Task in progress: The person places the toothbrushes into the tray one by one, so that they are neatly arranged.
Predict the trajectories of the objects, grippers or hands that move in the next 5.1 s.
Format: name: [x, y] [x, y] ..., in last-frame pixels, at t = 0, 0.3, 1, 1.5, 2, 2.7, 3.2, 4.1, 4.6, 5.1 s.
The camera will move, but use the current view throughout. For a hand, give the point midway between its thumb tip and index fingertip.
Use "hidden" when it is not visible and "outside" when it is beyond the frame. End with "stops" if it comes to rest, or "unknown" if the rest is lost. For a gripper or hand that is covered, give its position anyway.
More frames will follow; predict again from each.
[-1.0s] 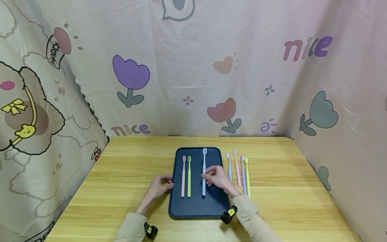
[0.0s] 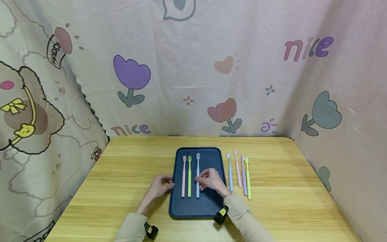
right hand: [193, 180] [192, 181] [192, 179] [191, 180] [190, 180] [190, 180] [190, 180] [237, 172] [245, 177] [246, 176]

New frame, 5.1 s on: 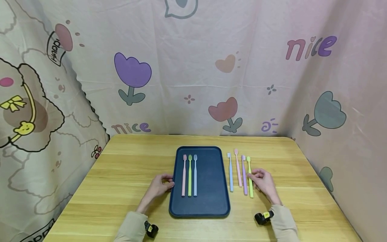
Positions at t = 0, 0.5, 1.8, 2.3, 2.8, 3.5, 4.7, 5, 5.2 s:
lime green toothbrush: [250, 177] [250, 177] [251, 172] [243, 171] [231, 170] [217, 172] [204, 175] stops
right hand: [247, 175] [246, 177] [249, 170] [239, 171] [224, 173] [211, 176] [199, 179] stops

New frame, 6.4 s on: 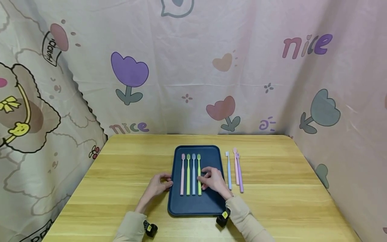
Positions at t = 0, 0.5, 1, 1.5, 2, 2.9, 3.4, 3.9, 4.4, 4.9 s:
purple toothbrush: [240, 173] [240, 173] [240, 173] [241, 172] [241, 172] [242, 171] [242, 170] [242, 170] [236, 168] [229, 168]
right hand: [196, 175] [235, 170] [237, 174] [238, 174] [238, 175] [238, 176] [239, 175] [238, 174] [233, 173] [225, 174]

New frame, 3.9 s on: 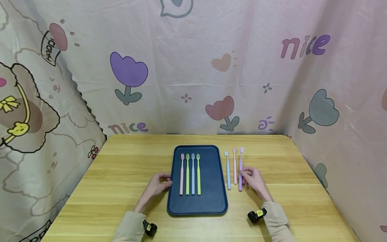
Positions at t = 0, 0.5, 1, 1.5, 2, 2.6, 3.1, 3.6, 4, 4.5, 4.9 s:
purple toothbrush: [241, 169] [235, 167] [228, 167] [221, 169] [215, 171] [210, 173] [207, 174] stops
right hand: [237, 174] [232, 173] [224, 174] [217, 175] [211, 176] [206, 177] [203, 178] stops

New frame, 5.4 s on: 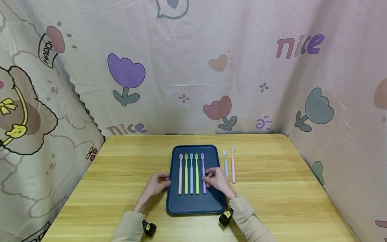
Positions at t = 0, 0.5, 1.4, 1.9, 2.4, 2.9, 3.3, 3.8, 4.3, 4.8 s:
right hand: [200, 177] [199, 177] [199, 177] [199, 177] [227, 165] [230, 169] stops

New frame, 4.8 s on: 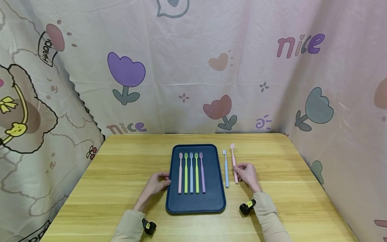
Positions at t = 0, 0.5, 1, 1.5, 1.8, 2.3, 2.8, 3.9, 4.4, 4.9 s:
pink toothbrush: [235, 163] [235, 164] [233, 163] [226, 165] [221, 167] [216, 170] [213, 171] [208, 173] stops
right hand: [231, 169] [231, 169] [229, 169] [222, 170] [218, 173] [212, 175] [209, 176] [204, 178] stops

